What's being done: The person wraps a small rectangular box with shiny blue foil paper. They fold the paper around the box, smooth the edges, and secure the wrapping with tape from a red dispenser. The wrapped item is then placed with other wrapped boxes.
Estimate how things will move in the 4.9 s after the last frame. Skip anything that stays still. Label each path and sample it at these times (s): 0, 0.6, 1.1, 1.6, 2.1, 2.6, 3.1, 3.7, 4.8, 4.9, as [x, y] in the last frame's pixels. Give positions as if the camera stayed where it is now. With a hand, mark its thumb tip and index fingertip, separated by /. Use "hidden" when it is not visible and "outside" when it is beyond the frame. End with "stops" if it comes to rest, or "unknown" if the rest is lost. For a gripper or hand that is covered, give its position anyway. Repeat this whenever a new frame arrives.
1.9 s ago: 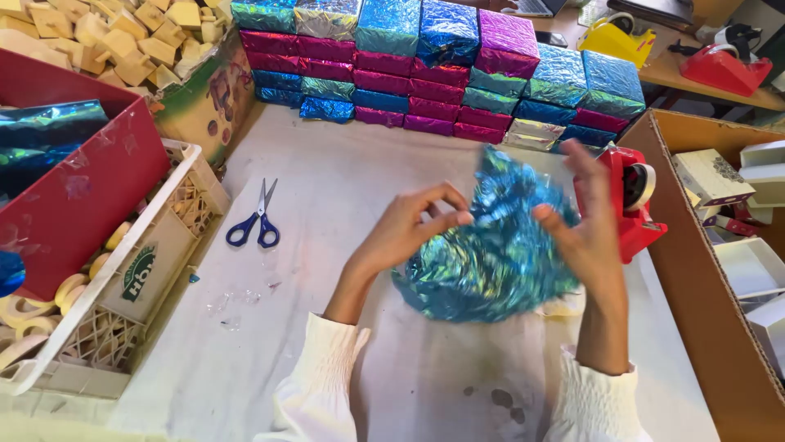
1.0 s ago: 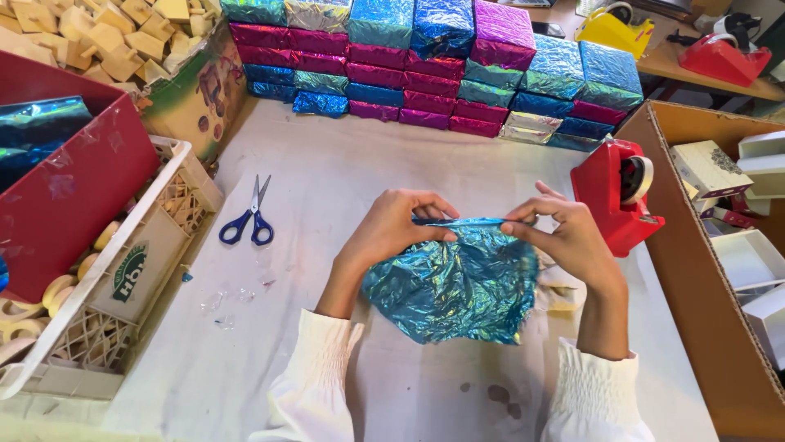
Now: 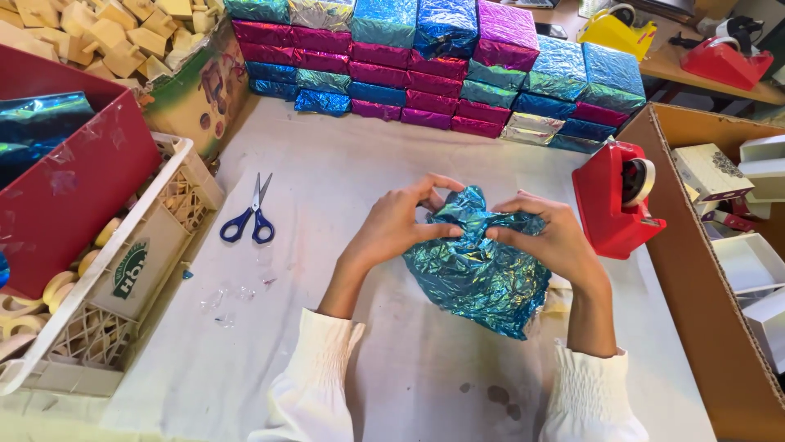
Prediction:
shiny blue foil sheet: [481, 264] [478, 271] [483, 268] [474, 278] [477, 280] [482, 290] [481, 284] [482, 281] [486, 275] [489, 273]
left hand: [459, 236]/[458, 188] [468, 217]/[460, 169] [468, 229]/[446, 186] [466, 226]/[448, 187] [461, 222]/[472, 208] [467, 225]/[474, 218] [469, 216]/[465, 217] [467, 221]/[475, 210] [437, 185]/[442, 181] [404, 174]/[415, 172]

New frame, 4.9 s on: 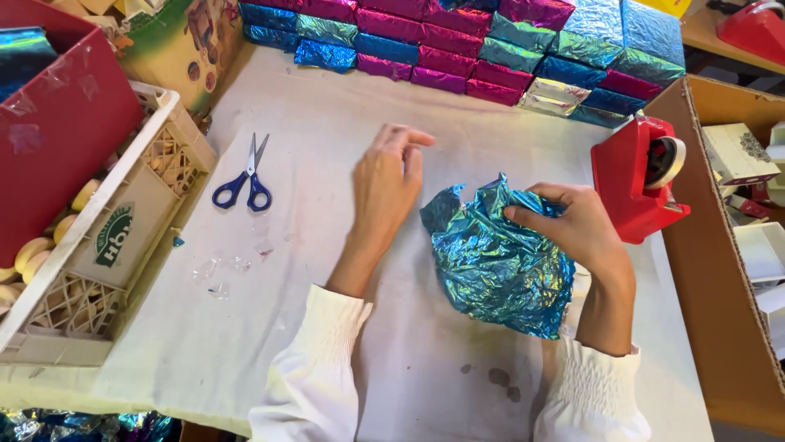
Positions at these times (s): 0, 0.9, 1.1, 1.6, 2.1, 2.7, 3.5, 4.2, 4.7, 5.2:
shiny blue foil sheet: [500, 258] [503, 219] [492, 240] [503, 209] [506, 216] [510, 245] [507, 226] [506, 231] [502, 240] [506, 229]
left hand: [415, 147]/[426, 144] [462, 164]/[437, 109] [472, 179]/[458, 130] [454, 154]/[416, 107] [453, 163]/[443, 122] [480, 172]/[449, 104] [484, 182]/[466, 123] [495, 171]/[477, 133] [482, 163]/[468, 148] [327, 138]/[322, 119]
right hand: [510, 216]/[512, 209] [562, 157]/[569, 158] [547, 168]/[554, 161] [563, 163]/[575, 158] [561, 163]/[596, 127] [536, 180]/[552, 183] [566, 168]/[580, 151] [548, 177]/[564, 171] [530, 191]/[555, 173] [558, 170]/[583, 167]

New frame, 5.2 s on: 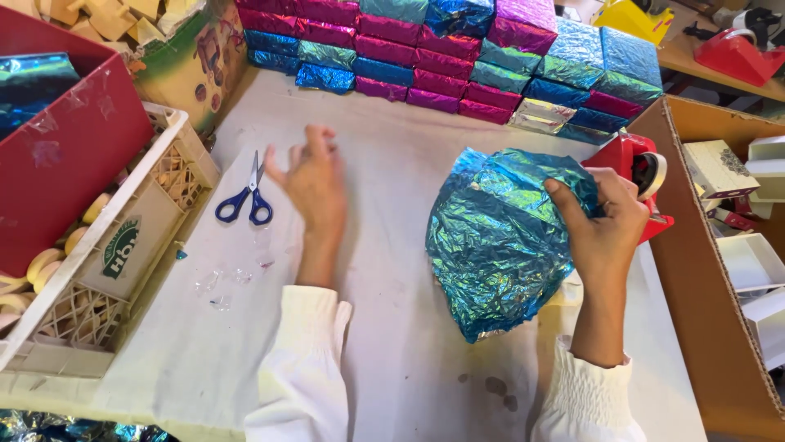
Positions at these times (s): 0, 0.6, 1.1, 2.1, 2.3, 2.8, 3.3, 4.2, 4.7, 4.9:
shiny blue foil sheet: [503, 238] [503, 228] [509, 230] [495, 261] [497, 257] [493, 276] [498, 253] [501, 249] [493, 219] [500, 214]
left hand: [333, 152]/[330, 134] [371, 161]/[377, 165] [414, 152]/[424, 142] [498, 194]/[491, 176] [491, 193]/[492, 177] [475, 181]/[468, 179] [330, 179]/[330, 173] [420, 160]/[405, 156] [464, 189]/[438, 127] [460, 189]/[430, 103]
right hand: [551, 183]/[573, 180] [565, 177]/[574, 165] [572, 174]/[592, 162] [498, 205]/[507, 193] [514, 190]/[521, 180] [490, 207]/[496, 183] [534, 185]/[539, 170] [554, 176]/[563, 153] [564, 189]/[596, 136] [565, 188]/[638, 120]

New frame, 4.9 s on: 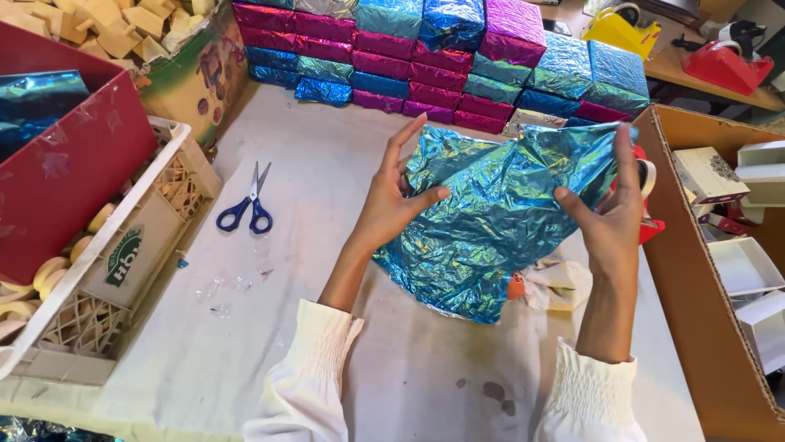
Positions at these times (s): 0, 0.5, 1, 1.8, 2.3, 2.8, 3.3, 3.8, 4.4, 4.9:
shiny blue foil sheet: [488, 219] [480, 271] [504, 257] [495, 266] [475, 257] [355, 155] [348, 183] [383, 194] stops
small red and orange box: [514, 286] [514, 286] [514, 286] [514, 286] [514, 286] [514, 286] [514, 286] [508, 257] [420, 261] [411, 255]
left hand: [452, 195]/[422, 114] [503, 256]/[495, 150] [486, 228]/[483, 151] [485, 201]/[495, 190] [449, 187]/[460, 179] [287, 129]/[286, 118] [384, 171]/[386, 142] [508, 256]/[513, 224] [416, 256]/[395, 215] [353, 172]/[308, 146]
right hand: [554, 193]/[621, 127] [498, 216]/[508, 170] [553, 196]/[565, 183] [522, 206]/[538, 181] [519, 224]/[526, 176] [534, 280]/[537, 241] [581, 256]/[600, 236] [495, 261]/[493, 223] stops

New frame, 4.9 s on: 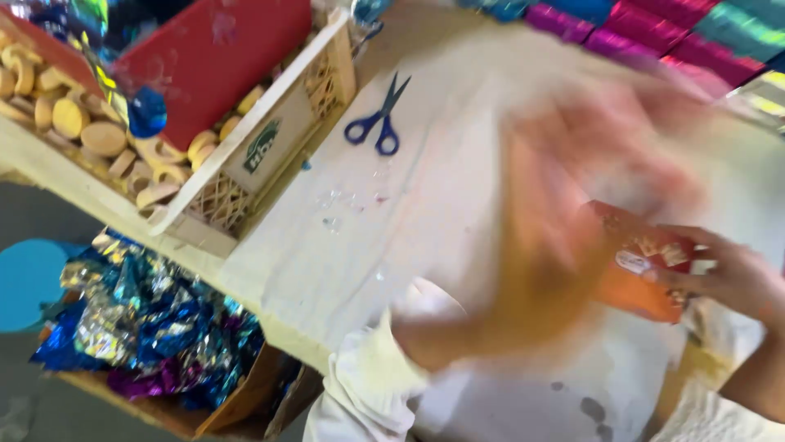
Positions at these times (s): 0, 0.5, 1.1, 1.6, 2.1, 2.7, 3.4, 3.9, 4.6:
shiny blue foil sheet: [368, 15] outside [577, 82] [585, 179] [639, 253] [639, 231] [635, 231] [625, 236] [643, 235]
small red and orange box: [638, 263] [619, 259] [622, 269] outside [680, 212] [646, 229] [627, 235] [626, 240] [633, 239]
left hand: [595, 128]/[550, 78] outside [586, 175]/[583, 172] [618, 284]/[602, 266] [579, 300]/[620, 307] [608, 294]/[591, 246] [563, 214]/[553, 206] [533, 222]/[533, 189] [585, 347]/[611, 332]
right hand: [651, 277]/[666, 234] [640, 275]/[654, 232] [648, 291]/[668, 266] outside [687, 243]/[742, 205] [643, 275]/[690, 246] [632, 298]/[698, 244] [640, 302]/[703, 248] [689, 288]/[688, 281]

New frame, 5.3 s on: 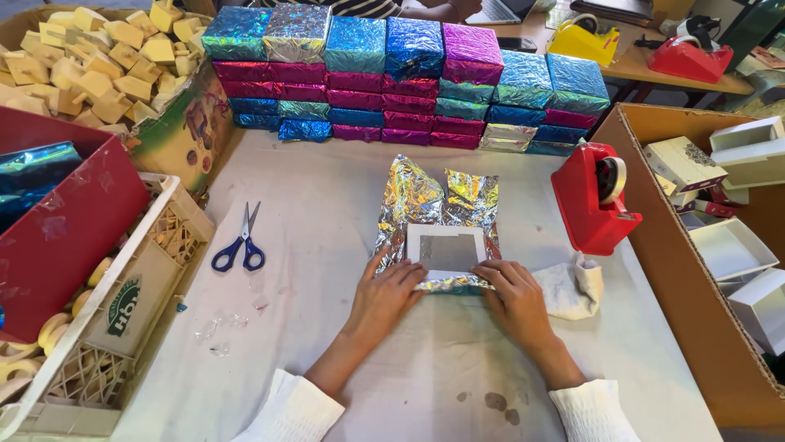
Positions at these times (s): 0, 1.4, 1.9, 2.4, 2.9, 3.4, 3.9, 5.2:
shiny blue foil sheet: [439, 231] [442, 241] [444, 243] [441, 243] [443, 242] [445, 238] [435, 243] [441, 248]
left hand: [422, 292]/[423, 271] [445, 314]/[447, 299] [442, 307]/[445, 283] [395, 304]/[366, 229] [337, 255]/[341, 232] [448, 259]/[445, 223] [447, 264]/[440, 241] [447, 263]/[441, 244]
right hand: [483, 289]/[475, 270] [494, 269]/[495, 264] [450, 311]/[452, 283] [452, 308]/[453, 274] [454, 307]/[455, 273] [454, 310]/[454, 271] [450, 309]/[452, 268] [523, 283]/[531, 261]

